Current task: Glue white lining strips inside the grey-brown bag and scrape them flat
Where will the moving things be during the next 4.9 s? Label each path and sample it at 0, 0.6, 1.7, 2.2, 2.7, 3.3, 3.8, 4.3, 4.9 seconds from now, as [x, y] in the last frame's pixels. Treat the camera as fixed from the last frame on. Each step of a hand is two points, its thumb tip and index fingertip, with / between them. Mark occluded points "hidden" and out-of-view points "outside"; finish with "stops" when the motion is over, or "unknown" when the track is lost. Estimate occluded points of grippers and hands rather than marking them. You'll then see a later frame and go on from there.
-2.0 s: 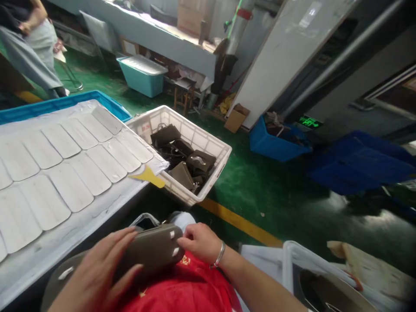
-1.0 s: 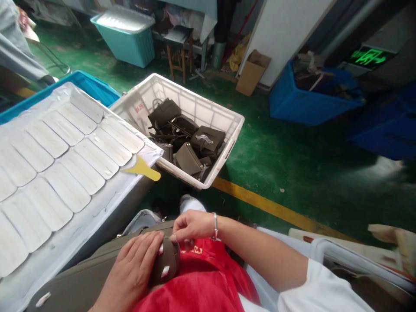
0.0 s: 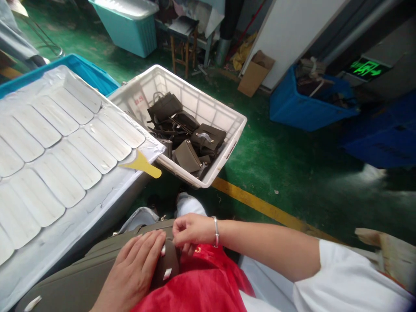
grey-brown bag: [103, 273] [98, 304] [95, 302] [91, 307] [90, 304] [90, 297] [94, 297] [100, 297] [93, 293]
left hand: [154, 259]/[166, 238] [172, 281]/[169, 242] [171, 276]/[167, 243] [167, 286]/[166, 241] [169, 280]/[167, 242] [170, 274]/[167, 242] [171, 293]/[172, 271] outside outside
right hand: [173, 247]/[176, 239] [177, 261]/[185, 264] [177, 262]/[181, 270] [175, 262]/[185, 266] [172, 266]/[185, 267] [175, 262]/[186, 262] [171, 262]/[186, 260] [156, 266]/[178, 261] [157, 262]/[174, 261]

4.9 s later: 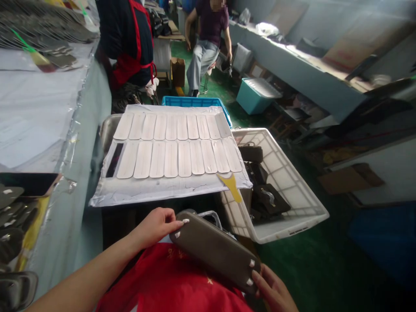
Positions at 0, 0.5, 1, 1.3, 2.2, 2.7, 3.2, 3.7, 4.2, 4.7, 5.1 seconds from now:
grey-brown bag: [214, 250] [213, 249] [207, 247] [209, 246] [206, 243] [209, 244] [208, 240] [209, 241] stops
left hand: [184, 222]/[174, 230] [185, 220]/[171, 224] [180, 211]/[170, 222] [185, 226]/[170, 224] [181, 217]/[170, 220] [181, 225]/[168, 224] [176, 228]/[167, 222] [176, 227]/[166, 235] [183, 228]/[172, 236] [179, 224]/[168, 234] [178, 225]/[166, 227]
right hand: [253, 272]/[256, 284] [252, 268]/[258, 282] [224, 276]/[232, 243] [221, 274]/[227, 243] [182, 242]/[184, 224] [177, 251]/[192, 213] [172, 246]/[185, 212] stops

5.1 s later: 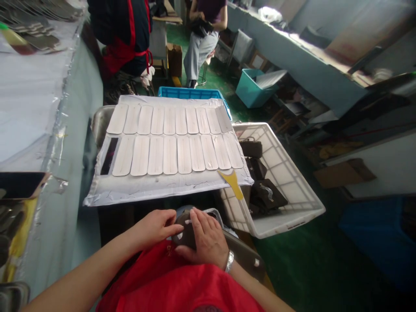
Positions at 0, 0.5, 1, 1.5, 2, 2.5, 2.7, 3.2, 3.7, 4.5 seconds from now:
grey-brown bag: [218, 244] [220, 249] [219, 252] [211, 250] [214, 255] [219, 258] [220, 260] [219, 263] [219, 266] [216, 258]
left hand: [183, 227]/[169, 229] [184, 230]/[171, 230] [186, 229]/[175, 229] [182, 233]/[176, 221] [233, 291]/[246, 251] [242, 287]/[257, 259] [245, 287]/[260, 261] [253, 300]/[267, 267] [255, 301]/[265, 266] [246, 290]/[262, 263]
right hand: [177, 249]/[191, 212] [184, 255]/[197, 219] [183, 253]/[194, 218] [218, 272]/[231, 229] [280, 297]/[271, 291] [267, 286]/[271, 291] [265, 280]/[272, 291] [263, 298]/[265, 290] outside [269, 295]/outside

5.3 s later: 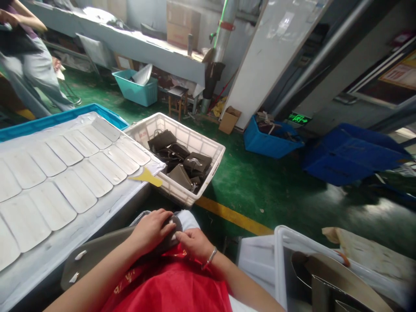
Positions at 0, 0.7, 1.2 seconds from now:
left hand: [173, 224]/[173, 217] [87, 251]/[89, 234] [64, 269]/[80, 244]
right hand: [176, 232]/[182, 247] [132, 264]/[131, 229] [91, 301]/[71, 263]

